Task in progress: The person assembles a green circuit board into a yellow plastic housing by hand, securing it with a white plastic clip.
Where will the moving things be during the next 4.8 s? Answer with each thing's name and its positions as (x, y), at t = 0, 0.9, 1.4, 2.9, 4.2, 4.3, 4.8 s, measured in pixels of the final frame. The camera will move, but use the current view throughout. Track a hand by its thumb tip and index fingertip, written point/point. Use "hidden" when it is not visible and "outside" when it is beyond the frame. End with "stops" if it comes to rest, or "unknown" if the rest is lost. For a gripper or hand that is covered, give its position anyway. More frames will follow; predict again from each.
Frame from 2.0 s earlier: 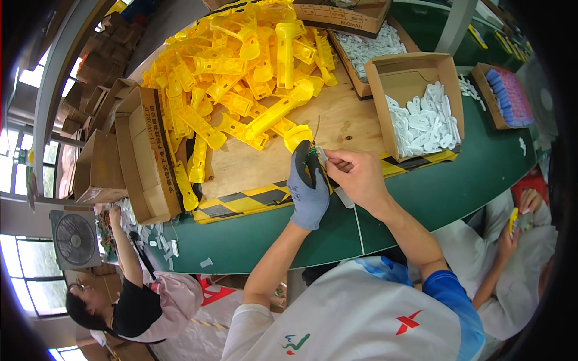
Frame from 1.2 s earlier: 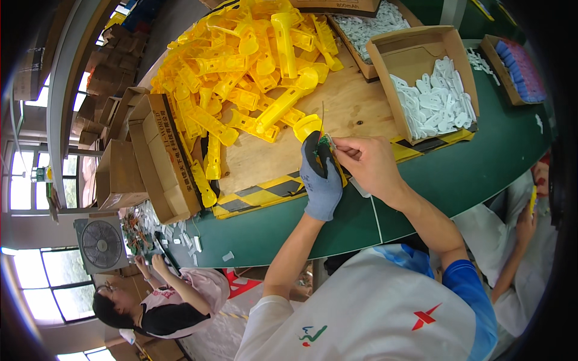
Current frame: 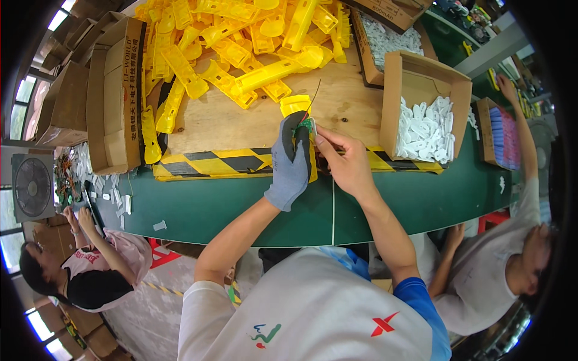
yellow plastic housing: (302, 135) (302, 140) (301, 138) (310, 142) (465, 177) (466, 175) hidden
green circuit board with wires: hidden (130, 189) (130, 189) (130, 189) (130, 189) (130, 189) (353, 181)
left hand: (304, 133)/(302, 118) (307, 127)/(303, 115) (306, 129)/(304, 119) (307, 141)/(308, 122) (150, 195)/(144, 192) (157, 213)/(150, 208) (292, 224)/(297, 216)
right hand: (319, 139)/(314, 125) (318, 135)/(317, 118) (318, 138)/(316, 117) (326, 147)/(324, 129) (457, 198)/(461, 193) (430, 199)/(432, 193) (344, 162)/(323, 152)

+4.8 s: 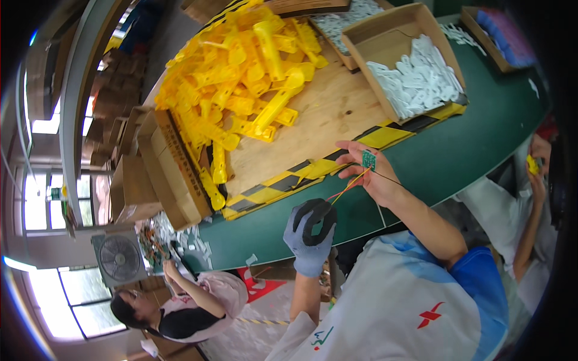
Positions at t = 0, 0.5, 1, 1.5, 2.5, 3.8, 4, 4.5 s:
yellow plastic housing: (278, 102) (278, 102) (278, 102) (278, 102) (278, 102) (318, 161) (338, 148) (345, 149)
green circuit board with wires: (368, 161) (382, 171) (371, 162) (354, 138) (336, 139) (345, 138) (339, 135) (340, 135)
left hand: (333, 218)/(329, 208) (339, 203)/(331, 172) (363, 175)/(356, 161) (346, 158)/(340, 146) (329, 153)/(330, 149) (332, 190)/(316, 157) (344, 169)/(342, 139) (349, 159)/(342, 136)
right hand: (357, 148)/(339, 148) (391, 117)/(367, 141) (390, 137)/(371, 150) (368, 147)/(365, 140) (353, 139)/(346, 133) (354, 136)/(347, 133) stops

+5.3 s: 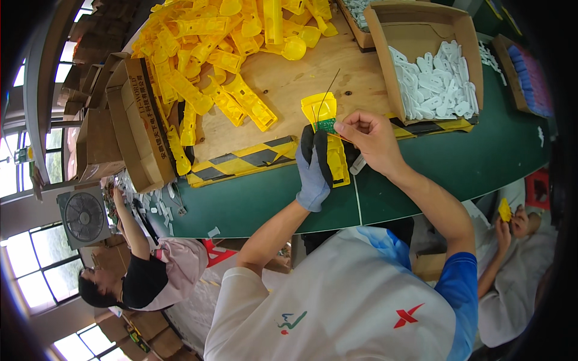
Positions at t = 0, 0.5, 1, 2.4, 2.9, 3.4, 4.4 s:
yellow plastic housing: (328, 140) (331, 143) (316, 137) (327, 138) (325, 138) stops
green circuit board with wires: (326, 126) (326, 129) (311, 125) (313, 131) (311, 130) (321, 129) (319, 132)
left hand: (321, 133)/(324, 131) (326, 128)/(334, 126) (314, 126)/(317, 115) (328, 131)/(305, 105) (326, 130)/(322, 118) (329, 139)/(323, 123) (328, 140)/(325, 126)
right hand: (338, 127)/(340, 129) (338, 127)/(346, 136) (358, 202)/(358, 178) (338, 133)/(335, 115) (337, 136)/(332, 115) (340, 141)/(336, 125) (337, 144)/(331, 124)

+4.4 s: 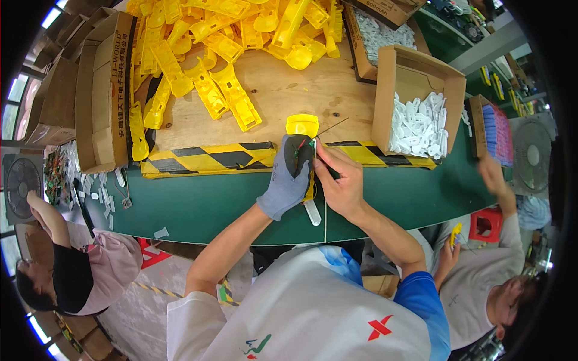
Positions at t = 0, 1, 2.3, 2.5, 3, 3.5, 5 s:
yellow plastic housing: (304, 157) (454, 206) (466, 186) (466, 186) (466, 186) (466, 186) hidden
green circuit board with wires: (308, 145) (459, 201) (474, 179) (474, 179) (474, 179) (474, 179) hidden
yellow plastic housing: (237, 97) (237, 97) (237, 97) (237, 97) (237, 97) (237, 97) (259, 126)
green circuit board with wires: (126, 203) hidden (320, 221) (325, 198) (293, 146) stops
left hand: (304, 155)/(306, 141) (124, 192)/(106, 196) (292, 194)/(307, 173) (248, 155)/(256, 134) (215, 146)/(217, 132) (308, 169)/(317, 139) (278, 155)/(246, 124)
right hand: (316, 161)/(317, 141) (453, 198)/(461, 197) (335, 219)/(321, 203) (340, 205)/(327, 195) (336, 171)/(321, 176) (339, 152)/(332, 176) (322, 146)/(317, 142)

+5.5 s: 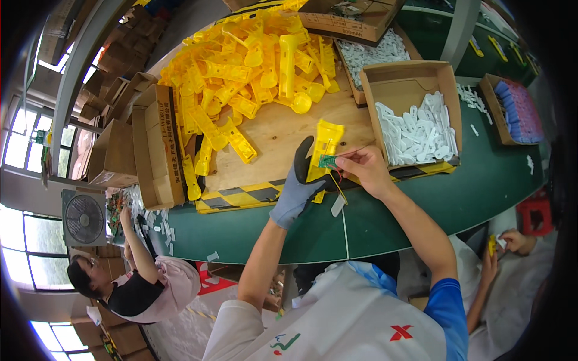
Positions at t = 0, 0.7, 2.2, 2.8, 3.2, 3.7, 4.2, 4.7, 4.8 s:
yellow plastic housing: (323, 160) (330, 162) (322, 170) (320, 172) (325, 173) (324, 175) (314, 176) (308, 177) (307, 175)
green circuit board with wires: (329, 162) (337, 152) (328, 156) (326, 157) (328, 160) (327, 159) (314, 165) (307, 166) (306, 164)
left hand: (329, 181)/(316, 145) (322, 161)/(330, 147) (321, 160)/(324, 162) (319, 162)/(324, 162) (321, 167)/(323, 169) (317, 164)/(321, 163) (307, 169)/(310, 160) (308, 163)/(312, 162) (310, 162)/(314, 161)
right hand: (338, 161)/(335, 158) (347, 151)/(346, 150) (337, 161)/(337, 163) (336, 160)/(337, 163) (335, 162)/(338, 166) (334, 162)/(336, 165) (331, 197)/(340, 181) (386, 149)/(395, 139) (407, 126)/(412, 117)

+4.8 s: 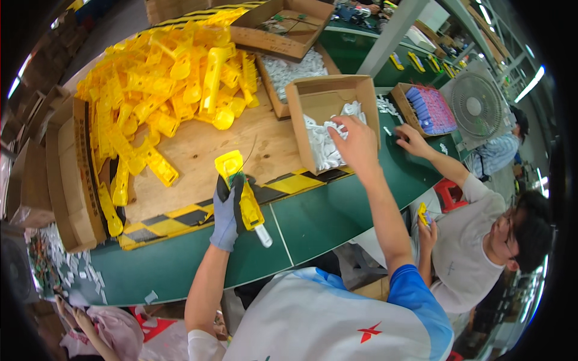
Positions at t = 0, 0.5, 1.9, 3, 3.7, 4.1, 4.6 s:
yellow plastic housing: (240, 190) (242, 190) (249, 183) (250, 186) (245, 191) (247, 193) (410, 180)
green circuit board with wires: (235, 179) (238, 177) (247, 175) (249, 177) (247, 179) (247, 183) hidden
white plastic clip: hidden (276, 178) (256, 175) (259, 175) (253, 179) hidden hidden
left hand: (240, 176)/(242, 176) (241, 173)/(244, 167) (249, 180)/(241, 168) (251, 182)/(231, 157) (246, 186)/(243, 176) (249, 192)/(244, 179) (253, 250)/(231, 223)
right hand: (332, 133)/(337, 125) (282, 172)/(285, 167) (260, 180)/(258, 174) (261, 188)/(255, 171) (256, 189)/(250, 172) (265, 203)/(261, 179) (404, 194)/(415, 182)

